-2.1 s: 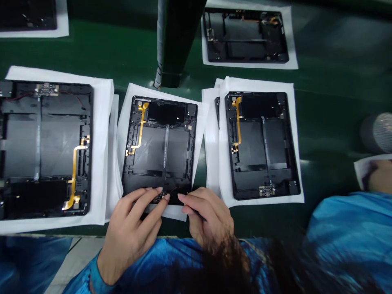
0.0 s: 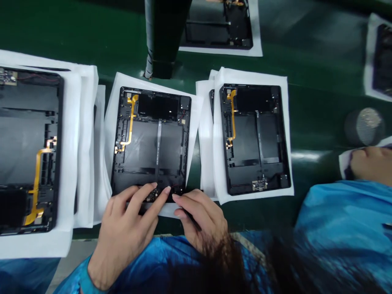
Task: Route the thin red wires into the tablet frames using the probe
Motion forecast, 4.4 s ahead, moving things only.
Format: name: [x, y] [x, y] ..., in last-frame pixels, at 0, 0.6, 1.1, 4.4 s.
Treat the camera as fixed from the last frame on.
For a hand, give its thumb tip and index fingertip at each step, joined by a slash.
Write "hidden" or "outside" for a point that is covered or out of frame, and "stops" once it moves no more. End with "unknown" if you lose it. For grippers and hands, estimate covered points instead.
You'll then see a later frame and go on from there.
black probe tool: [190, 217] [200, 207] [202, 206] [198, 207]
right hand: [179, 210]/[171, 198] [188, 199]/[178, 191] [189, 198]/[180, 191] [186, 200]/[178, 196]

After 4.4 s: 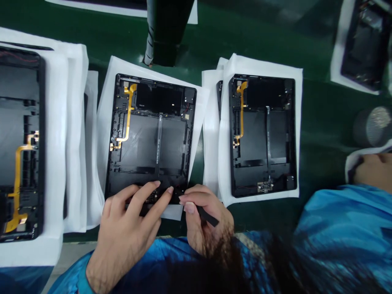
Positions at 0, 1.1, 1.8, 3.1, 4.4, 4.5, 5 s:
black probe tool: [201, 212] [197, 210] [189, 220] [185, 220] stops
thin red wires: hidden [177, 186] [171, 191] stops
right hand: [187, 203]/[179, 199] [181, 203]/[175, 198] [175, 213]/[167, 211] [173, 215]/[165, 210] stops

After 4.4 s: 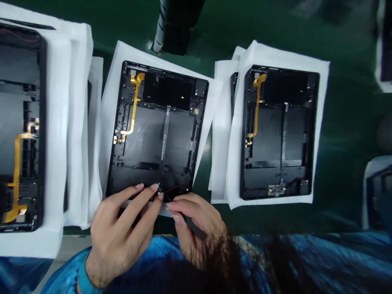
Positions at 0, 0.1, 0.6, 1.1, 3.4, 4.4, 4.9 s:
black probe tool: [187, 220] [187, 220] [188, 219] [186, 220] [201, 202] [207, 197] [214, 199]
left hand: [149, 211]/[160, 197] [148, 210]/[159, 196] [146, 213]/[160, 198] [148, 212]/[160, 198] [147, 203]/[161, 193] [145, 203]/[153, 186] [154, 208]/[158, 193]
right hand: [175, 214]/[166, 208] [174, 213]/[166, 206] [175, 212]/[166, 207] [174, 215]/[166, 207] [190, 194]/[175, 197] [191, 192]/[183, 193] [198, 191]/[190, 192]

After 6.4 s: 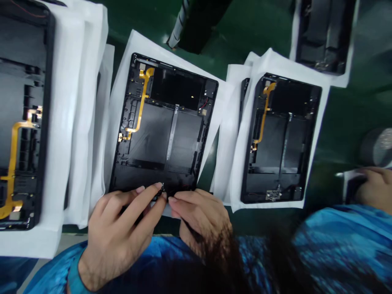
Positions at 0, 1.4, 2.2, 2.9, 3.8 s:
black probe tool: [187, 223] [188, 214] [193, 207] [192, 207] [210, 199]
left hand: [156, 212]/[158, 194] [148, 204]/[162, 195] [150, 205]/[164, 193] [152, 203]/[163, 196] [158, 215]/[157, 196]
right hand: [179, 207]/[167, 205] [180, 205]/[169, 205] [182, 197]/[173, 199] [182, 198]/[172, 198] [198, 191]/[186, 193]

